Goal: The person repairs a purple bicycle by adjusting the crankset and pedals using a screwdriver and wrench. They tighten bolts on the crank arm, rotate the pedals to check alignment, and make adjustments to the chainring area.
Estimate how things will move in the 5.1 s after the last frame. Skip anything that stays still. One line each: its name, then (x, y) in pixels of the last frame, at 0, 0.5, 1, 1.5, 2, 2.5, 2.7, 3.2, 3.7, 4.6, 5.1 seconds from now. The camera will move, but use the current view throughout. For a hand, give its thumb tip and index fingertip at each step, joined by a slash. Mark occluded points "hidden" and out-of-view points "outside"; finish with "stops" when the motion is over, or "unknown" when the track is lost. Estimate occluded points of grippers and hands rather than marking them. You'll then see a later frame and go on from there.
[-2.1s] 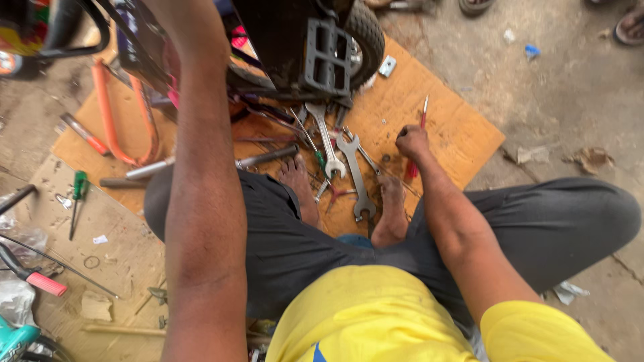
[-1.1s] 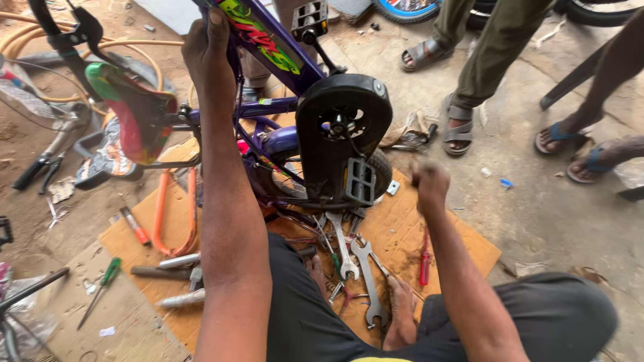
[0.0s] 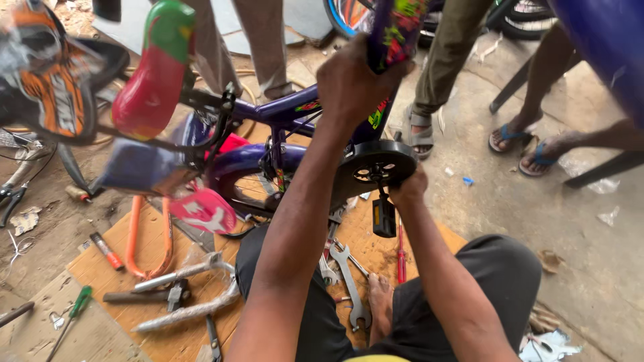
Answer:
purple children's bicycle: (292, 111) (351, 132) (358, 143) (353, 146) (357, 151) (357, 148) stops
left hand: (411, 65)/(377, 46) (458, 150)/(445, 132) (429, 154)/(426, 135) (355, 195)/(362, 186) (361, 205)/(366, 195) (367, 201)/(379, 183) (371, 202)/(375, 187) (373, 204)/(372, 189) (376, 196)/(375, 181) (376, 198)/(382, 173) (373, 198)/(377, 175)
right hand: (416, 155)/(406, 146) (417, 168)/(418, 170) (428, 167)/(425, 165) (433, 172)/(432, 169) (427, 181)/(427, 177) (409, 187)/(408, 186) (417, 188)/(416, 190) (399, 198)/(395, 192) (387, 198)/(393, 189) (387, 200)/(392, 191) (411, 215)/(415, 221)

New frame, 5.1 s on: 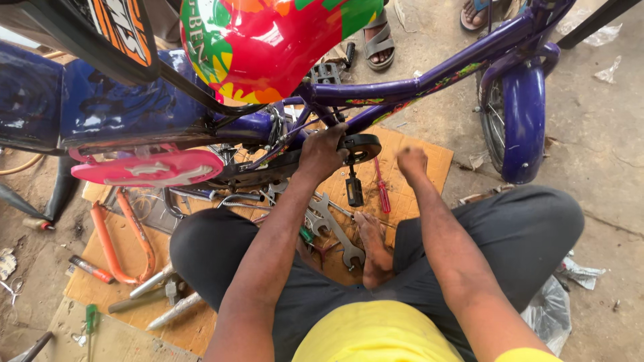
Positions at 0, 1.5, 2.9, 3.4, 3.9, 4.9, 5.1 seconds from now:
purple children's bicycle: (317, 96) (326, 97) (320, 98) (325, 98) (328, 106) (322, 96) (322, 96)
red-handled screwdriver: (381, 186) (350, 133) (396, 170) (372, 209) stops
left hand: (347, 152)/(345, 125) (345, 158)/(342, 145) (350, 151)/(347, 133) (350, 150)/(343, 134) (335, 153)/(343, 140) (348, 167)/(346, 154) (371, 161)/(366, 157)
right hand: (395, 151)/(400, 156) (362, 132)/(371, 127) (399, 164)/(404, 164) (423, 177)/(422, 175) (398, 191)/(400, 190) (395, 180)/(399, 186) (382, 162)/(382, 161)

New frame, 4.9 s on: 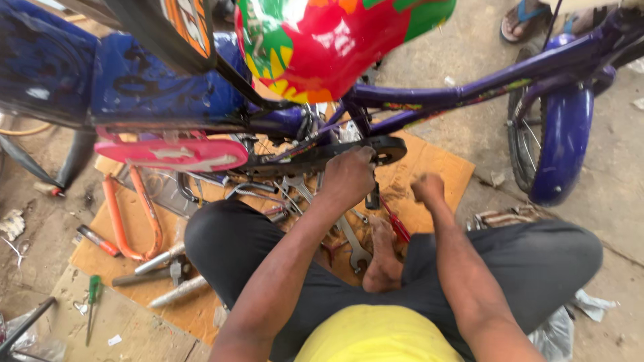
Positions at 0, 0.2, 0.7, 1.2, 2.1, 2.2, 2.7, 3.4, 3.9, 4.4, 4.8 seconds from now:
left hand: (370, 167)/(370, 153) (394, 164)/(388, 158) (381, 159)/(385, 157) (386, 159)/(391, 155) (374, 148)/(374, 129) (374, 150)/(373, 131) (375, 149)/(374, 130) stops
right hand: (411, 183)/(414, 190) (403, 165)/(403, 164) (398, 162)/(401, 156) (393, 161)/(392, 154) (386, 145)/(379, 138) (387, 143)/(380, 138) (386, 143)/(387, 136) (383, 141)/(387, 138) (379, 133)/(390, 137) (386, 142)/(385, 135) (383, 139)/(389, 135)

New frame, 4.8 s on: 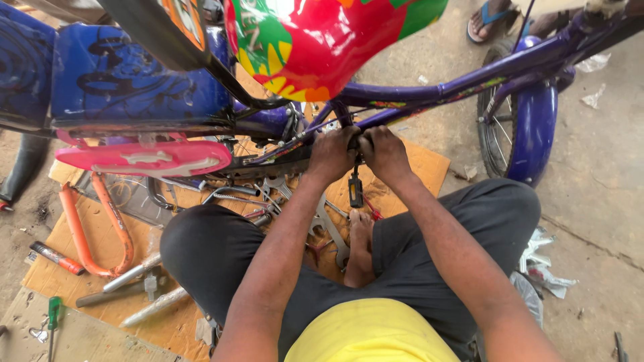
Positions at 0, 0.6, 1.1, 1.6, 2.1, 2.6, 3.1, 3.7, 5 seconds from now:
right hand: (362, 141)/(368, 137) (370, 135)/(370, 131) (361, 140)/(371, 137) (363, 136)/(367, 133) (365, 144)/(368, 139) (369, 148)/(368, 139) (366, 142)/(367, 137) (364, 141)/(366, 139) (387, 185)/(386, 184)

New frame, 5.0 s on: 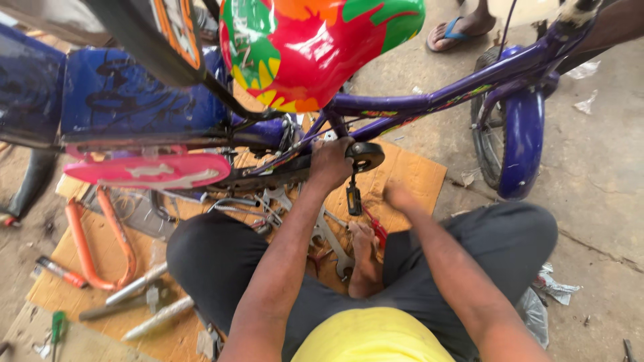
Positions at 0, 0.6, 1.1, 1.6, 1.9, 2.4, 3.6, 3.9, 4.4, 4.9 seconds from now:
purple children's bicycle: (334, 106) (339, 111) (347, 114) (347, 122) (348, 123) (347, 123) (348, 117) (349, 117) (348, 125) (345, 124)
red-handled screwdriver: (376, 225) (409, 206) (374, 160) (370, 154) (358, 143) (359, 132) (356, 134) (359, 135) (372, 132) (366, 142)
left hand: (350, 161)/(351, 142) (366, 156)/(356, 142) (371, 152)/(360, 145) (373, 152)/(360, 151) (374, 155)/(359, 151) (373, 156)/(367, 143) (369, 149)/(368, 137) (369, 155)/(365, 140) (370, 156)/(364, 146) (369, 153)/(360, 151)
right hand: (385, 193)/(384, 192) (420, 217)/(418, 208) (423, 179)/(421, 157) (415, 171)/(424, 159) (405, 158)/(407, 143) (414, 146)/(412, 132) (399, 134)/(409, 123) (409, 131)/(416, 121) (406, 137)/(409, 120) (417, 145)/(427, 138)

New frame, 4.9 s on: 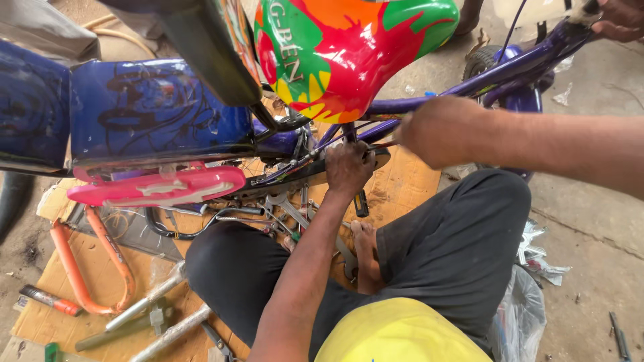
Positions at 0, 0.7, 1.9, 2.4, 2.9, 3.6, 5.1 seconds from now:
red-handled screwdriver: (392, 144) (401, 132) (391, 140) (392, 142) (400, 141) (388, 144) (379, 139)
right hand: (426, 142)/(436, 135) (420, 132)/(419, 130) (421, 135)/(419, 129) (404, 140)/(397, 129) (412, 139)/(411, 126) (416, 141)/(416, 132) (404, 134)/(408, 125)

